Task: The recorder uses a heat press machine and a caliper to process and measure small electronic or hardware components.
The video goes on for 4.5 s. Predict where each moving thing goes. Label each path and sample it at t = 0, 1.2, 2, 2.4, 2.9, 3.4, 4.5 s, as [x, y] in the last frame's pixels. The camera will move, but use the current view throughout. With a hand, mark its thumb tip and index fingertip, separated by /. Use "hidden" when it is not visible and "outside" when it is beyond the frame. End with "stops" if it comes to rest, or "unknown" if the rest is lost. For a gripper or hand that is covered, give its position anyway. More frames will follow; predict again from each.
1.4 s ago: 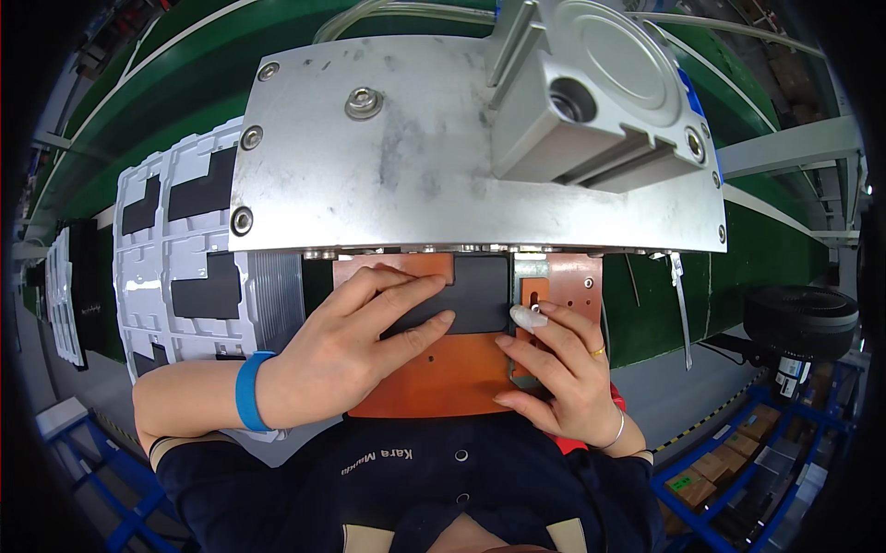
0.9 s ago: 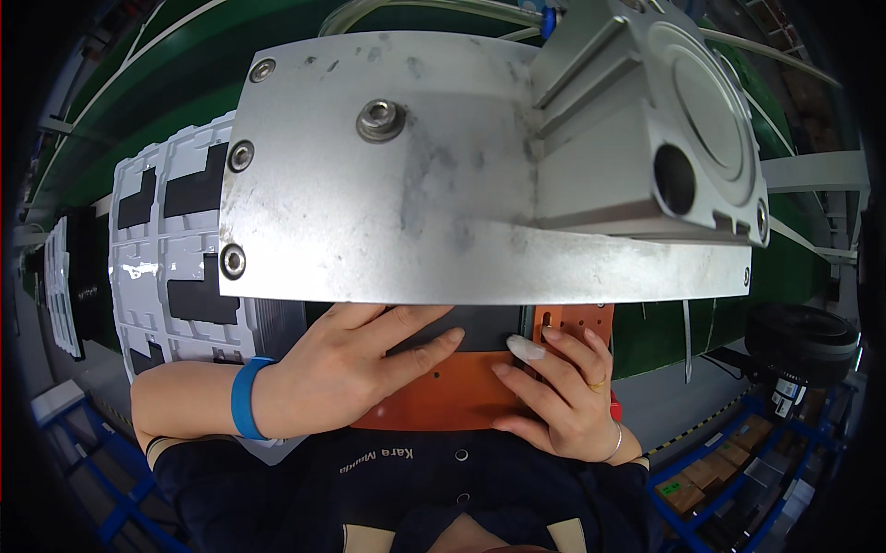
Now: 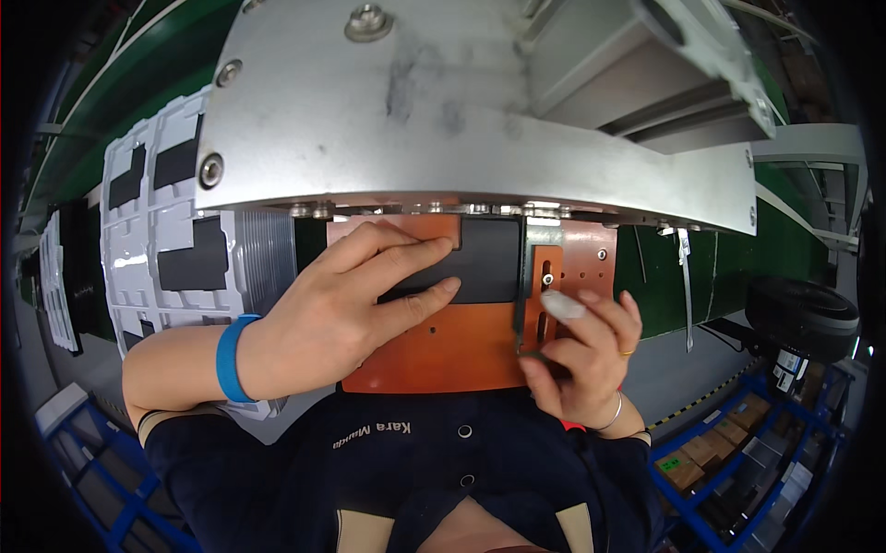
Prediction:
black L-shaped battery cell: [468, 270] [468, 271] [464, 270] [470, 333] [116, 256] [129, 270] [129, 270]
black L-shaped battery cell: [137, 336] [137, 336] [137, 336] [137, 336] [137, 336] [137, 336] [455, 298]
left hand: [393, 320]/[448, 288] [402, 325]/[438, 286] [392, 323]/[443, 286] [368, 381]/[412, 367] [119, 285]/[113, 254] [116, 299]/[114, 286] [420, 300]/[413, 261]

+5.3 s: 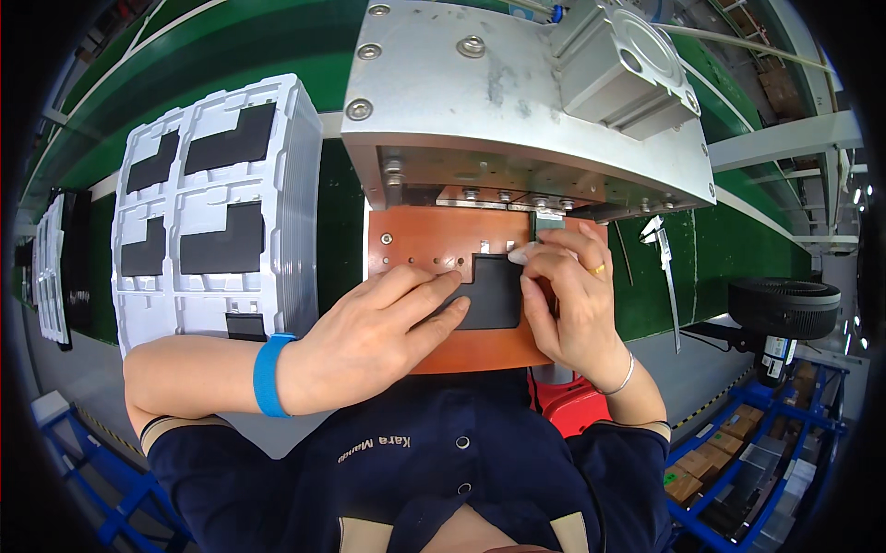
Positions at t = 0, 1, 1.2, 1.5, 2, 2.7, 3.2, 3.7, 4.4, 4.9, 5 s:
black L-shaped battery cell: [478, 299] [472, 271] [474, 273] [475, 286] [474, 304] [477, 280] [478, 273] [477, 268] [437, 340] [406, 271] [410, 277]
left hand: [417, 338]/[460, 305] [430, 303]/[460, 270] [420, 308]/[458, 270] [421, 306]/[457, 270] [415, 317]/[458, 274] [428, 302]/[463, 265] [433, 307]/[467, 269] [430, 306]/[460, 269] [432, 372]/[472, 229] [440, 289]/[447, 261] [444, 292]/[445, 267]
right hand: [527, 280]/[528, 264] [520, 353]/[526, 305] [519, 358]/[524, 310] [520, 366]/[524, 317] [526, 369]/[529, 318] [526, 368]/[532, 325] [508, 368]/[532, 343] [503, 360]/[527, 333] [509, 355]/[510, 341] [621, 249]/[631, 234] [616, 246]/[623, 239]

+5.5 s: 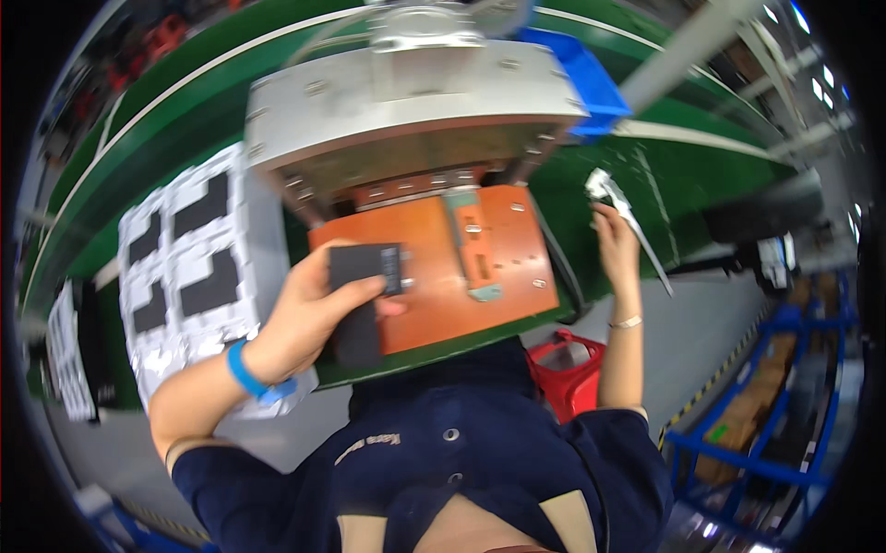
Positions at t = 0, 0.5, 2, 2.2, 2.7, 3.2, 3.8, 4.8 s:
black L-shaped battery cell: [360, 283] [357, 282] [369, 317] [369, 316] [366, 315] [365, 312] [207, 308] [172, 384]
silver digital caliper: [630, 221] [628, 219] [492, 232] [490, 230] [494, 234] [487, 250] [653, 203] [636, 211]
left hand: [377, 280]/[374, 260] [373, 278]/[368, 263] [393, 300]/[397, 287] [392, 297]/[397, 287] [391, 294]/[392, 280] [389, 293]/[393, 281] [211, 290]/[216, 252] [171, 376]/[154, 363]
right hand: [598, 214]/[597, 208] [623, 221]/[630, 212] [499, 254]/[539, 229] [497, 253]/[537, 226] [498, 261]/[542, 230] [493, 277]/[533, 240] [658, 214]/[654, 202] [629, 211]/[643, 216]

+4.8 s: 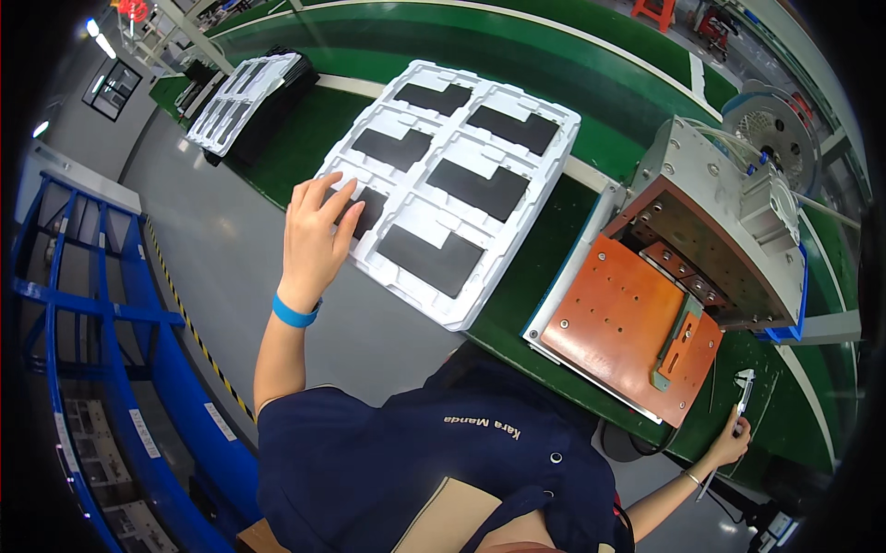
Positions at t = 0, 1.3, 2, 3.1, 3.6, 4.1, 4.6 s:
black L-shaped battery cell: [432, 259] [605, 344] [606, 350] [628, 316] [628, 318] [629, 321] [634, 324]
left hand: [359, 205]/[353, 180] [576, 349]/[608, 340] [567, 351]/[605, 343] [599, 313]/[635, 305] [599, 319]/[632, 307] stops
right hand: [734, 410]/[737, 423] [641, 342]/[647, 323] [643, 345]/[660, 325] [634, 379]/[659, 353] [621, 401]/[646, 373] [622, 411]/[647, 391] [623, 413]/[646, 395]

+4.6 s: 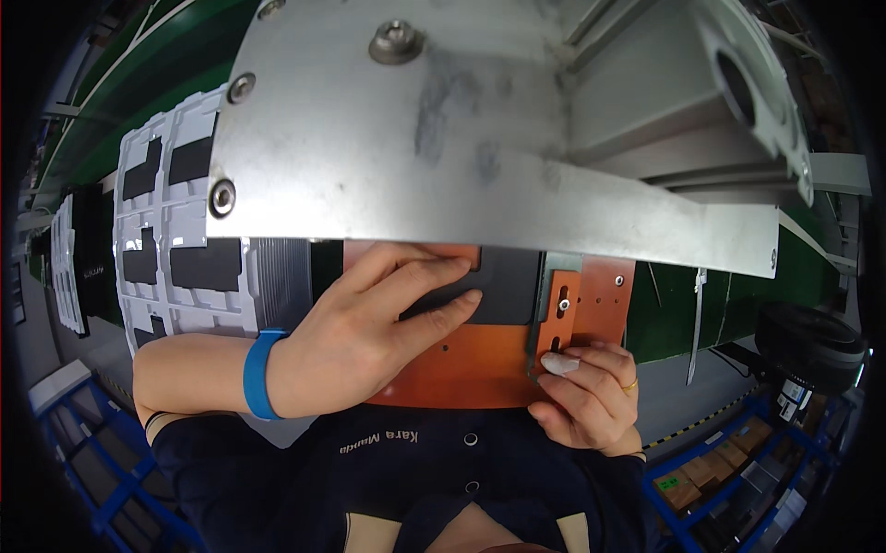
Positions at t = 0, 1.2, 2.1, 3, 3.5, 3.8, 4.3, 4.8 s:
black L-shaped battery cell: [140, 263] [140, 263] [140, 263] [140, 263] [140, 263] [131, 258] [101, 236] [115, 60]
black L-shaped battery cell: [150, 332] [150, 332] [150, 332] [150, 332] [150, 332] [143, 344] [121, 339] [102, 137]
black L-shaped battery cell: [487, 293] [488, 287] [488, 285] [227, 355] [227, 355] [214, 373] [180, 374] [163, 89]
white plastic six-slot tray: [169, 252] [169, 252] [169, 252] [169, 252] [207, 227] [194, 228] [164, 213] [168, 36]
left hand: [417, 340]/[460, 296] [434, 335]/[466, 300] [428, 322]/[475, 295] [193, 364]/[189, 338] [130, 285]/[133, 284] [107, 282]/[119, 261] [88, 270]/[93, 228] [94, 97]/[114, 73]
right hand: [521, 406]/[542, 379] [483, 399]/[530, 373] [499, 392]/[541, 355] [572, 324]/[602, 293] [555, 336]/[581, 306] [553, 332]/[576, 305] [568, 315]/[585, 297] [332, 351]/[313, 332]

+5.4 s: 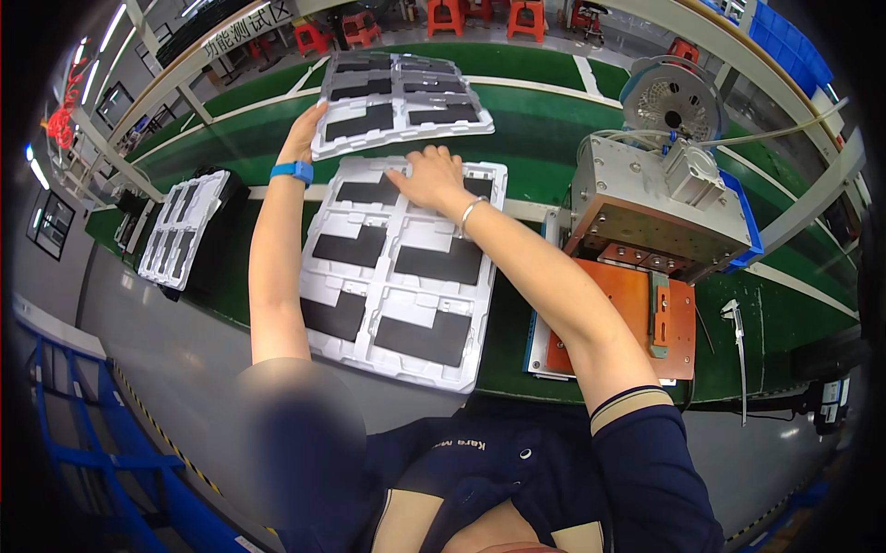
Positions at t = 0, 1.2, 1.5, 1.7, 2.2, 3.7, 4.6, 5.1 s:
black L-shaped battery cell: [361, 88] [410, 146] stops
black L-shaped battery cell: [360, 122] [401, 176] stops
black L-shaped battery cell: [443, 115] [469, 177] stops
white plastic six-slot tray: [399, 97] [439, 148] stops
stack of white plastic trays: [395, 270] [384, 295] [381, 300] [390, 296] stops
black L-shaped battery cell: [471, 188] [471, 188] [471, 188] [471, 188] [440, 234] [625, 319] [620, 317] [629, 298]
black L-shaped battery cell: [368, 191] [368, 191] [368, 191] [368, 191] [375, 215] hidden [423, 233] [423, 233]
left hand: [325, 102]/[335, 100] [333, 153]/[325, 141] [311, 231]/[330, 236] [320, 222]/[340, 230] [367, 210]/[371, 201] [456, 233]/[447, 229] [572, 363]/[602, 340] [581, 343]/[606, 323]
right hand: [388, 174]/[412, 164] [399, 206]/[424, 185] [424, 206]/[443, 185] [434, 205]/[454, 184] [427, 239]/[447, 210] [647, 312]/[657, 302] [639, 327]/[646, 298] [648, 351]/[663, 323]

